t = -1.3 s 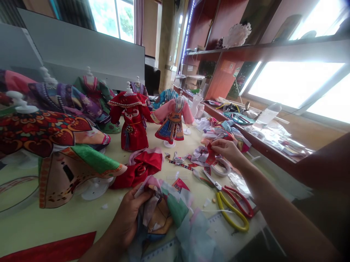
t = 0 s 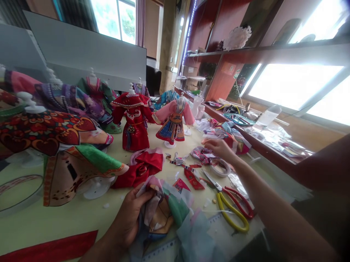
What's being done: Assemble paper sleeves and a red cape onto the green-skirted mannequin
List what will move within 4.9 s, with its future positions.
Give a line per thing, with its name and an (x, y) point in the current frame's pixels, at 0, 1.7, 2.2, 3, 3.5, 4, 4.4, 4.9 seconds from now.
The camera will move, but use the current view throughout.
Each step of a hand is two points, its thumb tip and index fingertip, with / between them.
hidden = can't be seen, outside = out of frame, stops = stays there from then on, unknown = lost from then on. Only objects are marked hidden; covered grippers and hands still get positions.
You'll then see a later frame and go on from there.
green-skirted mannequin with red cape: (67, 151) (67, 151) (67, 151) (63, 163) (66, 163) (69, 161) (72, 161) (72, 161)
pastel blue-green doll dress: (168, 213) (161, 201) (212, 144) (211, 153) stops
left hand: (159, 190)/(155, 188) (163, 189)/(162, 183) (127, 245)/(137, 223) outside outside outside/(4, 167) outside/(7, 166) outside/(4, 170)
right hand: (204, 144)/(203, 145) (159, 194)/(161, 178) (200, 148)/(206, 139) (47, 136)/(68, 148) (41, 144)/(65, 154) (51, 145)/(66, 154) (56, 145)/(68, 154) (55, 145)/(66, 150)

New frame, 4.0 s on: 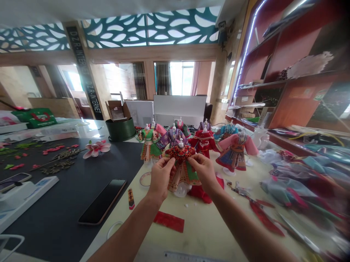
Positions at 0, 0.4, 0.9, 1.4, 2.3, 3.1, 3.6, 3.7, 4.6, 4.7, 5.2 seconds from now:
red rectangular strip: (168, 221) (168, 221) (168, 221) (168, 221) (168, 221) (168, 221) (168, 221) (168, 221) (164, 216) (165, 215) (172, 215)
small patterned trim strip: (131, 199) (131, 199) (131, 199) (131, 199) (131, 199) (131, 199) (131, 199) (131, 198) (131, 194) (130, 196) (158, 206)
left hand: (177, 158)/(174, 163) (178, 158)/(175, 163) (177, 158)/(175, 164) (175, 164)/(174, 167) (171, 150)/(167, 154) (181, 160)/(178, 165) (168, 175)/(167, 180) (154, 185)/(153, 190) (132, 203)/(132, 205) (131, 201)/(131, 206) (157, 206)/(159, 211)
right hand: (188, 157)/(190, 162) (188, 158)/(189, 162) (189, 158)/(189, 160) (191, 158)/(191, 161) (194, 151)/(195, 156) (190, 157)/(191, 162) (191, 174)/(192, 179) (188, 193)/(190, 198) (184, 222)/(182, 225) stops

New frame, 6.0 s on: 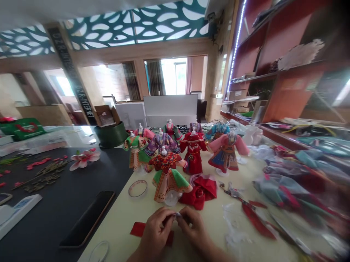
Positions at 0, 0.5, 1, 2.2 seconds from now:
small patterned trim strip: (176, 215) (179, 212) (177, 213) (178, 207)
left hand: (172, 216)/(177, 216) (173, 219)/(176, 215) (171, 218)/(175, 218) (164, 206)/(167, 218)
right hand: (178, 217)/(179, 223) (182, 217)/(180, 219) (183, 215)/(180, 219) (184, 207)/(186, 215)

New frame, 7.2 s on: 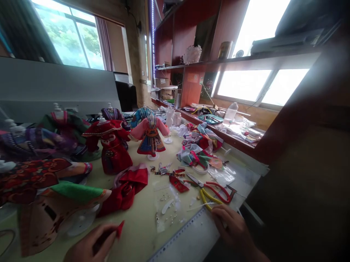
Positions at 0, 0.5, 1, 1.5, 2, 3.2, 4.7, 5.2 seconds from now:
green-skirted mannequin with red cape: (46, 200) (46, 200) (46, 200) (40, 206) outside (6, 211) (23, 191) (114, 156)
right hand: (217, 215)/(211, 215) (212, 219)/(209, 213) (145, 224)/(139, 229) (78, 197)/(73, 205) (27, 166)/(19, 170) outside/(6, 158) (16, 133)/(17, 139) (114, 112)/(118, 117)

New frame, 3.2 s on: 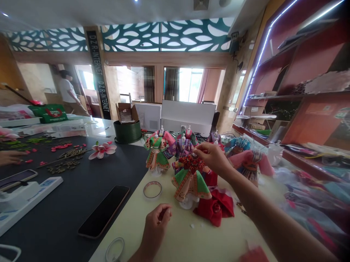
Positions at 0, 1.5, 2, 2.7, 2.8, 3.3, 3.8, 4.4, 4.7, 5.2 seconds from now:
green-skirted mannequin with red cape: (190, 178) (200, 173) (249, 178) (281, 182) (293, 183) (317, 178) (322, 173) (338, 179) (340, 180) (345, 182)
red and pink doll garment: (215, 206) (215, 206) (215, 206) (216, 204) (218, 204) (220, 217) (214, 214) stops
bare white mini mannequin: hidden hidden hidden hidden hidden hidden (288, 158) (270, 161) (279, 161) (304, 139)
left hand: (171, 208)/(172, 210) (171, 209)/(168, 208) (171, 209)/(168, 208) (212, 213)/(211, 198) (218, 210)/(215, 193) (230, 223)/(232, 216) (282, 145)/(280, 143) (285, 142)/(280, 139) (297, 142)/(290, 139) (326, 111)/(323, 114)
right hand: (194, 150)/(193, 153) (205, 145)/(203, 147) (253, 146)/(251, 149) (290, 151)/(287, 153) (302, 151)/(298, 153) (332, 149)/(327, 151) (339, 147)/(335, 148) outside outside outside

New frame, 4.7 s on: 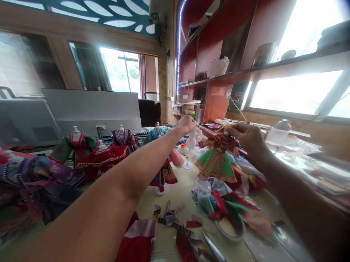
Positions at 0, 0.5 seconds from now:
bare white mini mannequin: (190, 146) (191, 121)
left hand: (198, 123)/(195, 121) (199, 85)/(199, 89)

